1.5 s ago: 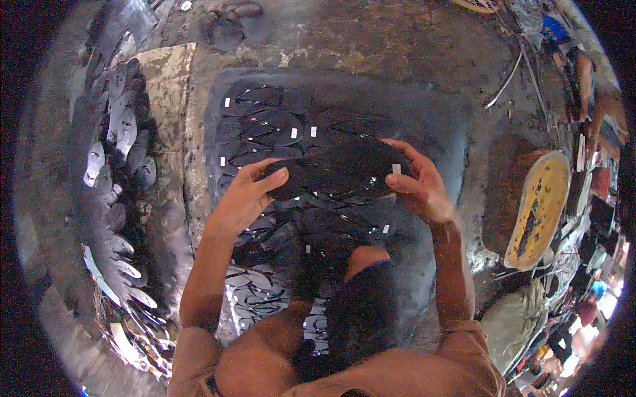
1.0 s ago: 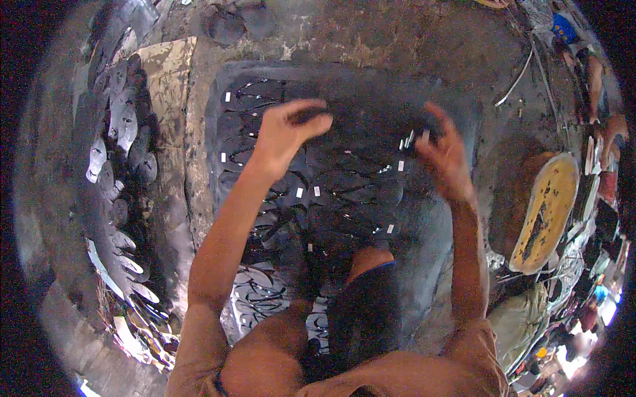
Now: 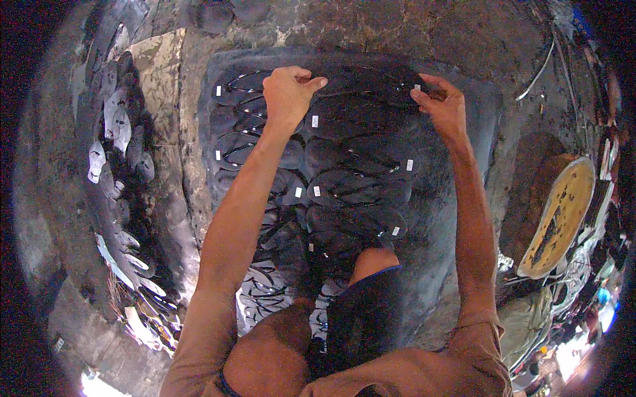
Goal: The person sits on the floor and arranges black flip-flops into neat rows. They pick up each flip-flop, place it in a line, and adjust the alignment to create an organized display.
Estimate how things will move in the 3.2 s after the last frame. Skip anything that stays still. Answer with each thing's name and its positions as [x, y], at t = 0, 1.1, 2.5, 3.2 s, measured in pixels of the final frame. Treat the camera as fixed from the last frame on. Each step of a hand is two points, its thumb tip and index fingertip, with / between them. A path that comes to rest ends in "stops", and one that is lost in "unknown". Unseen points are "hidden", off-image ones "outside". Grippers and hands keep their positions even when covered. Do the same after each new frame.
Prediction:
left hand: [322, 83]/[307, 77] [241, 281]/[228, 250] [118, 130]/[107, 121] [127, 290]/[133, 273]
right hand: [413, 91]/[420, 76] [424, 170]/[436, 152] [429, 322]/[430, 319] outside

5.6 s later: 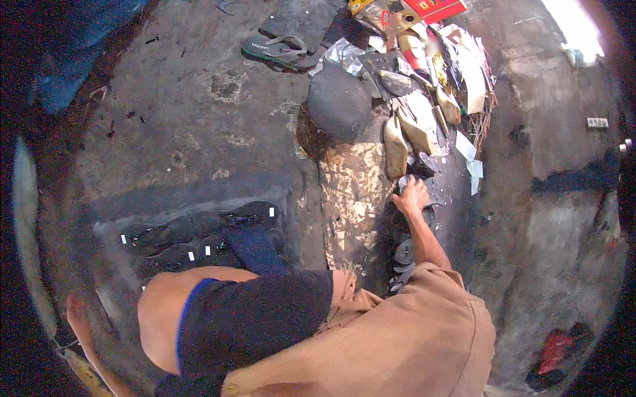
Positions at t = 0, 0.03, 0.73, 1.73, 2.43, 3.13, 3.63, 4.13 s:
black flip-flop with round sticker: hidden hidden [465, 200] [185, 261] stops
black flip-flop with round sticker: hidden hidden [469, 164] [227, 258] stops
black flip-flop with rectangular sticker: hidden hidden hidden hidden hidden [419, 191] [434, 165] [84, 241]
left hand: [79, 302]/[76, 295] [79, 305]/[79, 299] [66, 280]/[60, 267] unknown
right hand: [401, 194]/[417, 177] [399, 190]/[415, 173] [488, 187]/[491, 172] [399, 248]/[416, 231] [405, 177]/[407, 176] [412, 185]/[423, 185] [460, 171]/[460, 178] [72, 199]/[70, 178]

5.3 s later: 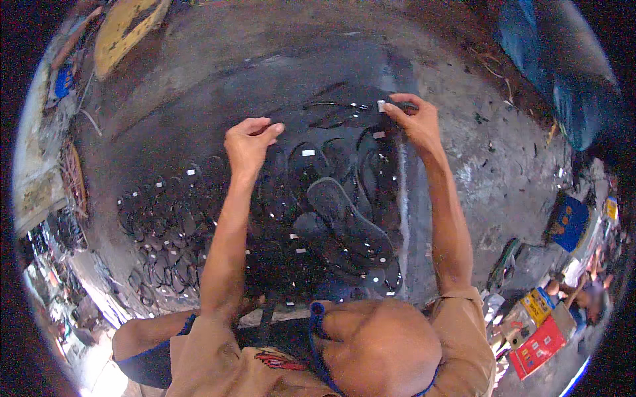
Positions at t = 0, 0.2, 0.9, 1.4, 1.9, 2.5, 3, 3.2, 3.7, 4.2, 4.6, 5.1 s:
black flip-flop with round sticker: [348, 218] [348, 218] [348, 218] [405, 63] [327, 15] [327, 77] [323, 82] [318, 85] [323, 78] [327, 71] [331, 66] [331, 66]
black flip-flop with rectangular sticker: [333, 109] [333, 109] [321, 114] [330, 110] stops
left hand: [279, 125]/[268, 121] [278, 124]/[266, 119] [272, 116]/[256, 103] [228, 88]/[228, 68] [254, 49]/[271, 30] [278, 101]/[263, 89] [267, 106]/[258, 81] [295, 113]/[292, 65] [303, 109]/[306, 64] [275, 30]/[279, 15] [267, 20]/[269, 12] [285, 21]/[284, 15]
right hand: [384, 106]/[391, 99] [384, 104]/[389, 98] [357, 123]/[371, 111] [464, 75]/[471, 61] [414, 6]/[409, 2] [376, 75]/[387, 69] [380, 82]/[391, 67] [358, 83]/[355, 59] [367, 85]/[378, 63] [352, 353]/[353, 352] [362, 389]/[362, 391] [287, 361]/[306, 382]

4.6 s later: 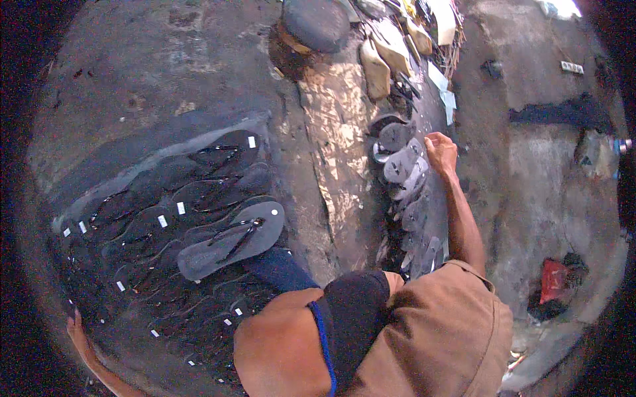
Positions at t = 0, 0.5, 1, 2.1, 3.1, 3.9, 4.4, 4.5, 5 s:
black flip-flop with rectangular sticker: hidden hidden [429, 196] [136, 264] [154, 349] [153, 341] stops
black flip-flop with rectangular sticker: hidden hidden [431, 200] [247, 300] [247, 300] [247, 300] [247, 300] [247, 300] [241, 304]
left hand: [78, 316]/[73, 314] [72, 300]/[70, 298] [74, 297]/[64, 293] outside [177, 365]/[177, 367] [178, 358]/[178, 359] [173, 360]/[171, 372] [178, 365]/[179, 372] [185, 396]/[182, 396]
right hand: [426, 139]/[429, 137] [391, 226]/[418, 203] [431, 209]/[439, 206] [115, 226]/[97, 194] [127, 314]/[114, 301] [124, 307]/[115, 296] [126, 328]/[110, 318] [181, 322]/[169, 300] [240, 314]/[217, 308]

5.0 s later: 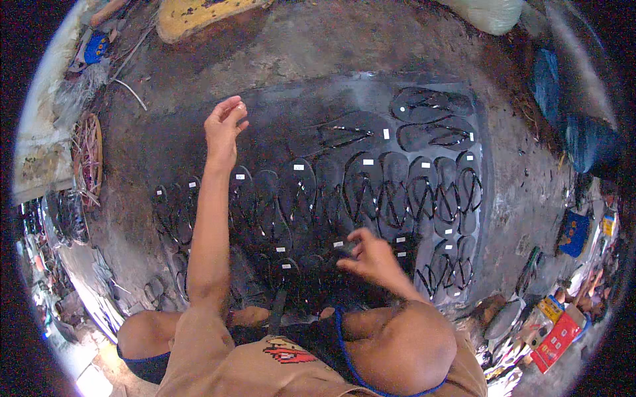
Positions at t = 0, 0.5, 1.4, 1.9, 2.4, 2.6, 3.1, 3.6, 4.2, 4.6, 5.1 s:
black flip-flop with rectangular sticker: [358, 263] [378, 86] [339, 103] [340, 102] [340, 103] [344, 103] [339, 103] stops
black flip-flop with round sticker: hidden hidden hidden hidden hidden hidden hidden [383, 390] outside [401, 253] [206, 122]
left hand: [242, 104]/[239, 97] [296, 92]/[300, 73] [290, 119]/[277, 111] [299, 120]/[287, 87] [320, 131]/[316, 91] [318, 126]/[320, 87] [312, 95]/[314, 71] [302, 85]/[312, 60] [290, 105]/[304, 83] [235, 81]/[248, 62] [185, 122]/[202, 106]
right hand: [345, 257]/[354, 235] [436, 97]/[434, 90] [382, 102]/[391, 98] [389, 99]/[398, 87] [357, 117]/[360, 95] [354, 117]/[363, 91] [364, 322]/[368, 320] [372, 377]/[384, 386] outside [439, 284]/[477, 267] [303, 121]/[331, 89]

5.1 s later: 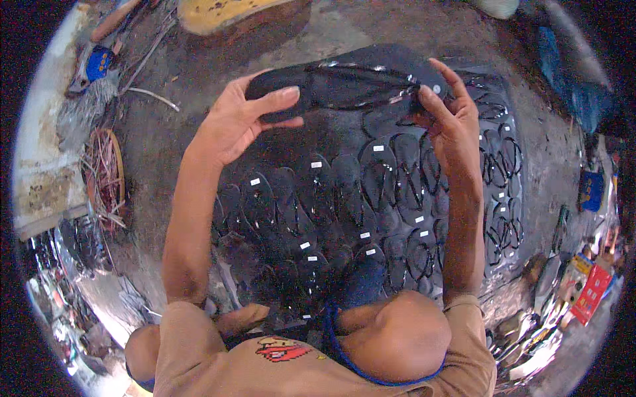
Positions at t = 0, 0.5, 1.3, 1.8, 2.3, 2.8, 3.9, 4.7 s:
black flip-flop with round sticker: hidden hidden hidden hidden [473, 225] [426, 77] [303, 107] [304, 107]
black flip-flop with round sticker: [348, 82] [304, 136] [311, 142] stops
left hand: [294, 90]/[298, 79] [267, 155]/[255, 155] [274, 158]/[264, 159] [281, 156]/[257, 146] [266, 155]/[249, 144] [242, 98]/[245, 83] [265, 129]/[255, 122] [282, 144]/[284, 99]
right hand: [418, 93]/[426, 69] [356, 126]/[362, 117] [364, 132]/[371, 127] [364, 131]/[383, 117] [471, 216]/[486, 193] [482, 97]/[482, 85] [352, 98]/[362, 91] [330, 117]/[320, 94]

